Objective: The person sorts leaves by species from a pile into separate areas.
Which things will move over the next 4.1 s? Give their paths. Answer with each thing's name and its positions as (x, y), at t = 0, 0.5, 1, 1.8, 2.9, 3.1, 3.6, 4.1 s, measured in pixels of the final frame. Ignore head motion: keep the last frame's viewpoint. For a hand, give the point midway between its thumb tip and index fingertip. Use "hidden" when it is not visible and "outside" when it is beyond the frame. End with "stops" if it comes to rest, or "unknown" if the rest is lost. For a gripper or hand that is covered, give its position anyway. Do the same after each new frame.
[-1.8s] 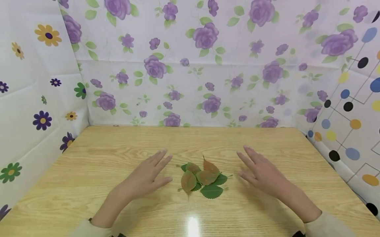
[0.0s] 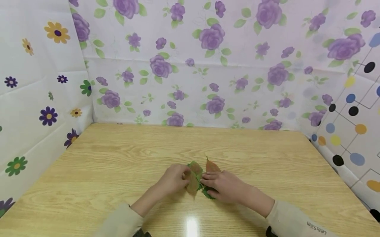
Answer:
brown-green oval leaf: (192, 184) (191, 184) (186, 176) (174, 151) (148, 142) stops
left hand: (188, 176) (188, 172) (185, 164) (173, 143) (146, 137) stops

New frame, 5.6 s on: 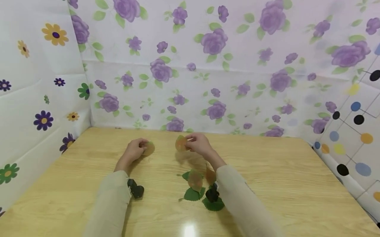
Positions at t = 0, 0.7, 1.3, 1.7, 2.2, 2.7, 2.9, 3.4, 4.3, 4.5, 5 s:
brown-green oval leaf: (181, 144) (168, 150) (165, 150) (163, 150) stops
left hand: (146, 145) (147, 144) (147, 144) (147, 144) (147, 144) (147, 144) (147, 144) (147, 144) (131, 135) (135, 132) (165, 143)
right hand: (182, 141) (171, 146) (168, 147) (167, 148) (165, 149) (164, 148) (164, 147) (163, 134) (193, 145) (199, 151) (206, 167)

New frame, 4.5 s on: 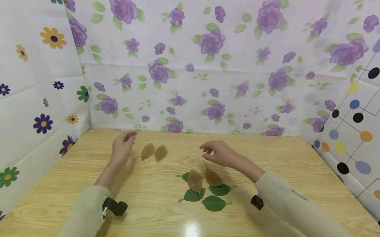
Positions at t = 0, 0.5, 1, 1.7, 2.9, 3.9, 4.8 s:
brown-green oval leaf: (195, 181) (195, 181) (195, 181) (197, 182) (191, 169) (182, 148) (176, 152)
left hand: (134, 133) (164, 144) (188, 167) (194, 175) (190, 160) (179, 142) (171, 149)
right hand: (198, 151) (206, 167) (210, 178) (210, 182) (210, 181) (210, 180) (208, 178)

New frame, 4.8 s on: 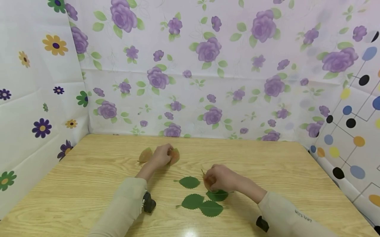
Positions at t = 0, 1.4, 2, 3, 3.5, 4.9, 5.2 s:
reddish-brown pointed leaf: (208, 182) (189, 154) (185, 156) stops
right hand: (205, 182) (189, 150) (184, 153) (186, 152) (184, 147) (202, 182) (209, 188)

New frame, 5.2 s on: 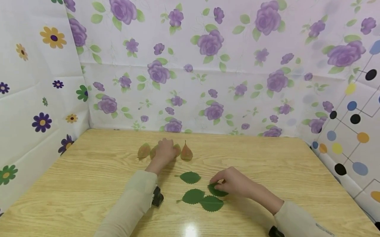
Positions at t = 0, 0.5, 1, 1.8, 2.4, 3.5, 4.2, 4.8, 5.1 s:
green serrated leaf: (190, 177) (190, 177) (190, 177) (193, 177) (193, 177) (200, 161) (214, 163) stops
green serrated leaf: (218, 190) (216, 189) (215, 190) (215, 190) (215, 190) (216, 190) (220, 189) (226, 190) (228, 185)
left hand: (172, 150) (182, 146) (191, 168) (189, 176) (191, 175) (199, 156) (209, 160) (206, 159) (205, 159)
right hand: (210, 184) (215, 187) (215, 188) (215, 188) (215, 188) (216, 188) (219, 187) (221, 187) (222, 180)

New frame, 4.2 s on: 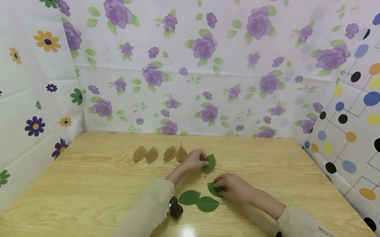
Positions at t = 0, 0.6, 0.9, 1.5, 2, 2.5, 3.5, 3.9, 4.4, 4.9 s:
green serrated leaf: (215, 189) (221, 189) (222, 185) (222, 164) (220, 163) stops
right hand: (214, 188) (216, 187) (217, 181) (221, 159) (220, 161) stops

